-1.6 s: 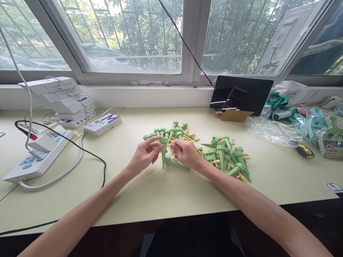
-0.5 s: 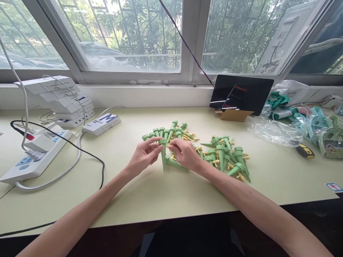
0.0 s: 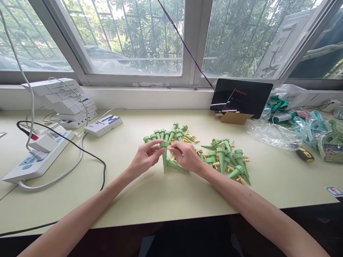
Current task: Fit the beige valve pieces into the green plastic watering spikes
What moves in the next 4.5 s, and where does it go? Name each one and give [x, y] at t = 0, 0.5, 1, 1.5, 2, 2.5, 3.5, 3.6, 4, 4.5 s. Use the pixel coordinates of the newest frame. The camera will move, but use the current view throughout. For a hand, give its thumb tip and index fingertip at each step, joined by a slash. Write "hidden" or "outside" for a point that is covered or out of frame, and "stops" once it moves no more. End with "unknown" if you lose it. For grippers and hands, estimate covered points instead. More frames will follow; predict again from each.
left hand: [165, 149]/[167, 143] [165, 150]/[167, 143] [165, 150]/[167, 144] [165, 150]/[167, 144] [165, 151]/[167, 144] [165, 151]/[167, 144] [166, 148]/[170, 144] [167, 148]/[171, 145] [167, 150]/[173, 148] [168, 150]/[171, 145]
right hand: [171, 148]/[173, 155] [171, 149]/[176, 156] [170, 149]/[173, 155] [170, 151]/[175, 157] [170, 151]/[176, 158] [170, 150]/[175, 158] [167, 152]/[176, 161] [167, 152]/[177, 161] [166, 153]/[173, 163] [166, 153]/[174, 163]

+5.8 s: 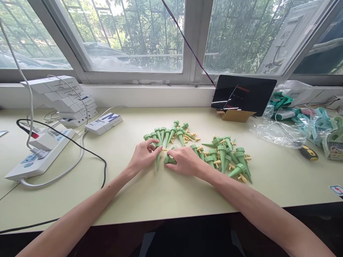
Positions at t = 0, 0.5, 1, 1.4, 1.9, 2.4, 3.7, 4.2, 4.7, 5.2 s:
green plastic watering spike: [159, 156] [159, 155] [165, 167] [167, 170] stops
beige valve piece: [165, 149] [165, 149] [171, 162] [173, 166] stops
green plastic watering spike: [174, 162] [181, 156] [181, 156] [181, 156] hidden hidden hidden hidden hidden hidden
left hand: [163, 147]/[160, 146] [163, 147]/[161, 146] [170, 158]/[167, 159] [171, 160]/[168, 161] [173, 159]/[166, 163] [173, 157]/[168, 162] [162, 146]/[159, 154] [162, 151]/[161, 150] [166, 150]/[163, 151] [170, 150]/[168, 152]
right hand: [167, 165]/[171, 160] [175, 142]/[179, 138] [192, 139]/[197, 141] [189, 137]/[194, 138] [173, 152]/[171, 154] [176, 149]/[174, 151] [176, 147]/[174, 149] [175, 147]/[172, 148] [174, 148]/[170, 147] [170, 153]/[168, 154]

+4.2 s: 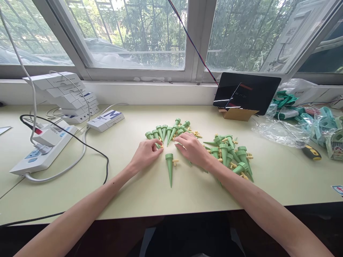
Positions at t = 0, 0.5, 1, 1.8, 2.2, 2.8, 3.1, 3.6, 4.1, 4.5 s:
green plastic watering spike: [170, 168] [170, 168] [170, 168] [169, 168] [170, 170] [167, 164] [165, 158] [162, 153] stops
beige valve piece: [175, 162] [175, 162] [175, 162] [175, 162] [176, 162] [172, 156] [170, 150] [167, 146] stops
left hand: [163, 148]/[162, 148] [167, 147]/[165, 148] [172, 147]/[169, 150] [173, 154]/[170, 157] [174, 162]/[165, 162] [172, 153]/[169, 154] [170, 148]/[167, 148] [167, 144]/[163, 145] stops
right hand: [177, 144]/[173, 145] [175, 146]/[171, 144] [171, 151]/[169, 151] [176, 145]/[175, 147] stops

